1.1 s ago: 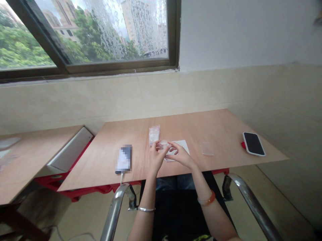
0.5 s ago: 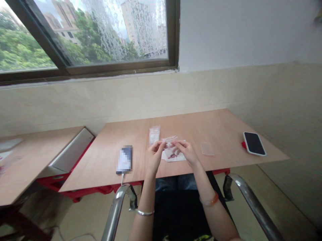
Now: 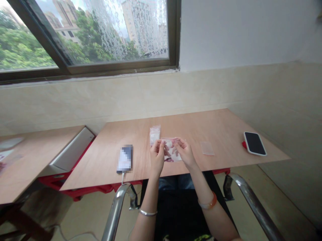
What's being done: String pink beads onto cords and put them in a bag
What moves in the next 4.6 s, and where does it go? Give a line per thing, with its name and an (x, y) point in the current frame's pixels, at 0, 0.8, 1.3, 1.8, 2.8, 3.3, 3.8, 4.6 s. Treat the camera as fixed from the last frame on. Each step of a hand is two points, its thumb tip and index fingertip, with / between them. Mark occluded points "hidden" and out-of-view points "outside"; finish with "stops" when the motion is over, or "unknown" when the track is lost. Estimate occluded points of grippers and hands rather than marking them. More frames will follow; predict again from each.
small clear zip bag with pink beads: (171, 149) (172, 148) (173, 149) (172, 151) (163, 148) (153, 141) stops
left hand: (164, 141)/(167, 146) (166, 143)/(168, 146) (168, 144)/(170, 145) (170, 145)/(172, 147) (160, 143)/(162, 142) (150, 138)/(148, 136) (150, 137)/(147, 134) (198, 150)/(199, 148)
right hand: (174, 142)/(172, 142) (179, 141)/(177, 142) (177, 143)/(176, 143) (173, 145)/(171, 144) (167, 140)/(164, 143) (155, 133)/(156, 131) (159, 139)/(159, 136) (210, 146)/(209, 141)

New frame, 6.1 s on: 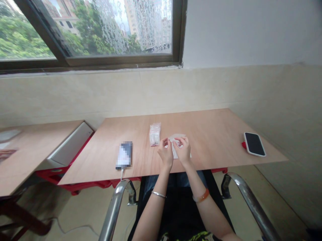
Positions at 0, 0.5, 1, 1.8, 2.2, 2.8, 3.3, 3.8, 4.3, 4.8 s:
small clear zip bag: (174, 140) (177, 135) (175, 138) (172, 144) (172, 144) (169, 143) (167, 142) (162, 142) stops
left hand: (169, 141)/(168, 139) (171, 140)/(170, 138) (177, 146)/(177, 134) (175, 157)/(174, 139) (178, 151)/(173, 138) (175, 148)/(170, 137) (173, 146)/(169, 136) (168, 144)/(163, 135) stops
right hand: (175, 142)/(175, 140) (180, 139)/(180, 136) (180, 138)/(186, 143) (174, 142)/(175, 136) (172, 138)/(175, 135) (171, 138)/(174, 135) (171, 140)/(173, 136) (172, 141)/(173, 140) (168, 146)/(169, 145) (169, 146)/(169, 146)

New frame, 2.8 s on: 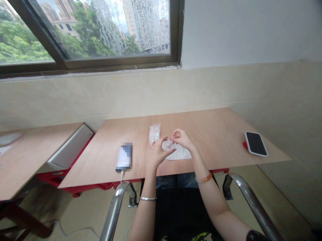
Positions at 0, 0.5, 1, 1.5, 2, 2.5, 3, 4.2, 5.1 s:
small clear zip bag: (168, 145) (167, 144) (162, 143) (160, 143) (160, 144) (164, 145) stops
left hand: (175, 149)/(170, 138) (173, 148)/(169, 138) (167, 145)/(162, 137) (166, 145)/(161, 136) (166, 146)/(161, 137) (170, 146)/(167, 140) (167, 144)/(163, 138) (170, 148)/(166, 142) (165, 146)/(161, 140)
right hand: (171, 139)/(174, 136) (171, 142)/(173, 137) (172, 142)/(173, 141) (168, 147)/(169, 146) (169, 147)/(169, 147) (170, 139)/(169, 138) (173, 149)/(173, 147) (171, 141)/(170, 139) (170, 145)/(170, 145)

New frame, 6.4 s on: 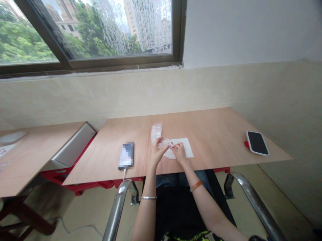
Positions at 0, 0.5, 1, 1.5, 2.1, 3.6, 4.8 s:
right hand: (172, 147)/(172, 147) (172, 138)/(172, 137) (171, 148)/(170, 145) (172, 147)/(171, 147) (170, 141)/(170, 140) (175, 138)/(175, 139) (173, 144)/(173, 144)

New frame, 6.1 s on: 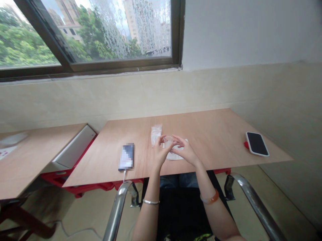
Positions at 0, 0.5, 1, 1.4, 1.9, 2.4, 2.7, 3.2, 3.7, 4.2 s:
small clear zip bag: (170, 146) (175, 145) (175, 149) (177, 145) (175, 144) (176, 145) stops
left hand: (174, 142)/(167, 136) (171, 139)/(171, 140) (169, 140)/(169, 141) (168, 139)/(169, 139) (173, 140)/(173, 140) (172, 139)/(174, 142) stops
right hand: (171, 149)/(173, 136) (183, 138)/(180, 139) (174, 154)/(172, 149) (176, 147)/(176, 144) (183, 137)/(179, 139) (182, 139)/(181, 138) (181, 138)/(181, 139) (178, 141)/(176, 140) (179, 140)/(176, 141) (183, 139)/(177, 139)

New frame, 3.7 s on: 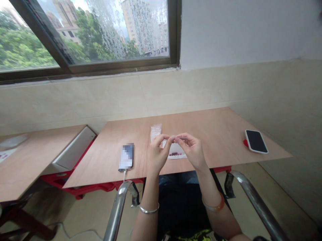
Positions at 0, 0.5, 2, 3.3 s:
right hand: (177, 139)/(174, 139) (181, 137)/(175, 138) (180, 139)/(178, 139) (182, 134)/(178, 131)

